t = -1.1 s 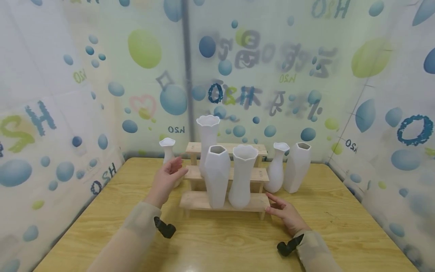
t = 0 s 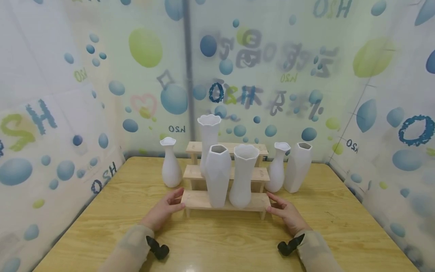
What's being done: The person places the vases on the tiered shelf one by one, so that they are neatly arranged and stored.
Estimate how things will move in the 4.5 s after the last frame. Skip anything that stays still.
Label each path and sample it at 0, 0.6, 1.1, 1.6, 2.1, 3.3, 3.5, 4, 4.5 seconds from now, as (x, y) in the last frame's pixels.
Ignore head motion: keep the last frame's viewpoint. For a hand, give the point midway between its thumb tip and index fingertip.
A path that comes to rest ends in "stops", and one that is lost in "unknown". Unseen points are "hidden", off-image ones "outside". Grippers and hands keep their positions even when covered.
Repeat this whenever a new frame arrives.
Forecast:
white faceted vase: (298, 167) (298, 167) (298, 167) (298, 167) (298, 168) (301, 169) (304, 169) (308, 167) (307, 161)
right hand: (264, 200) (269, 196) (294, 182) (301, 168) (294, 166) (299, 168) (301, 168) (306, 167) (303, 161)

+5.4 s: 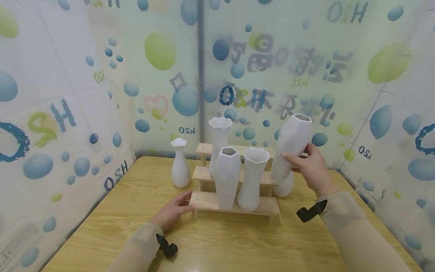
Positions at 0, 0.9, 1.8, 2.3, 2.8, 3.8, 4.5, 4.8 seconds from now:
white faceted vase: (290, 148) (273, 146) (263, 144) (261, 143) stops
right hand: (286, 148) (270, 148) (261, 148) (258, 149) (257, 150) (258, 156) (262, 164) (278, 165)

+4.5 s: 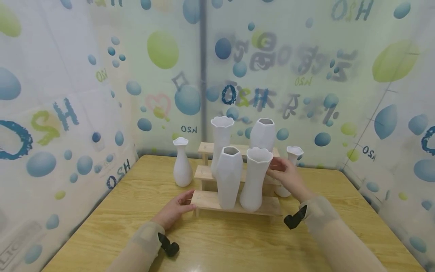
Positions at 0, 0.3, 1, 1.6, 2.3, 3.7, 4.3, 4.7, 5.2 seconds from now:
white narrow-necked bulb vase: (291, 161) (291, 161) (291, 161) (287, 174) (288, 174) (293, 172) (298, 166) (302, 159) (305, 147)
right hand: (264, 164) (280, 165) (292, 171) (285, 175) (285, 177) (290, 175) (294, 169) (300, 161) (302, 150)

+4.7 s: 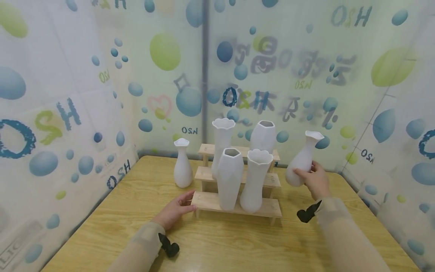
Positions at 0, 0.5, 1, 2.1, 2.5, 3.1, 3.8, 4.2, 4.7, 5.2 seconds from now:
white narrow-necked bulb vase: (302, 160) (305, 149) (302, 134) (283, 126) (278, 123) (273, 120) stops
right hand: (300, 163) (301, 152) (297, 137) (278, 130) (273, 130) (269, 132) (267, 133) (268, 134) (275, 141) (290, 159)

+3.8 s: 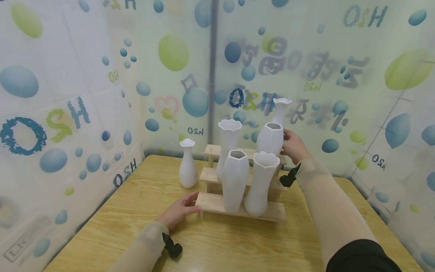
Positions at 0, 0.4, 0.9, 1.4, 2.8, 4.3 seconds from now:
left hand: (197, 199) (197, 199) (197, 199) (197, 199) (197, 199) (178, 170)
right hand: (274, 135) (275, 136) (282, 144) (297, 162) (279, 208) (279, 211)

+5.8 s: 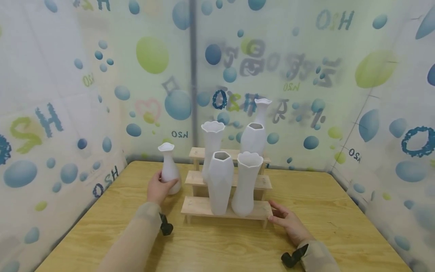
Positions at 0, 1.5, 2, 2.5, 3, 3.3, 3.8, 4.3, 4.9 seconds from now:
white narrow-necked bulb vase: (170, 169) (169, 139) (181, 129) (191, 126) (195, 126) (197, 126) (199, 125) (202, 124) (204, 122)
left hand: (167, 174) (167, 146) (178, 136) (188, 132) (193, 132) (194, 132) (197, 132) (199, 133) (200, 132)

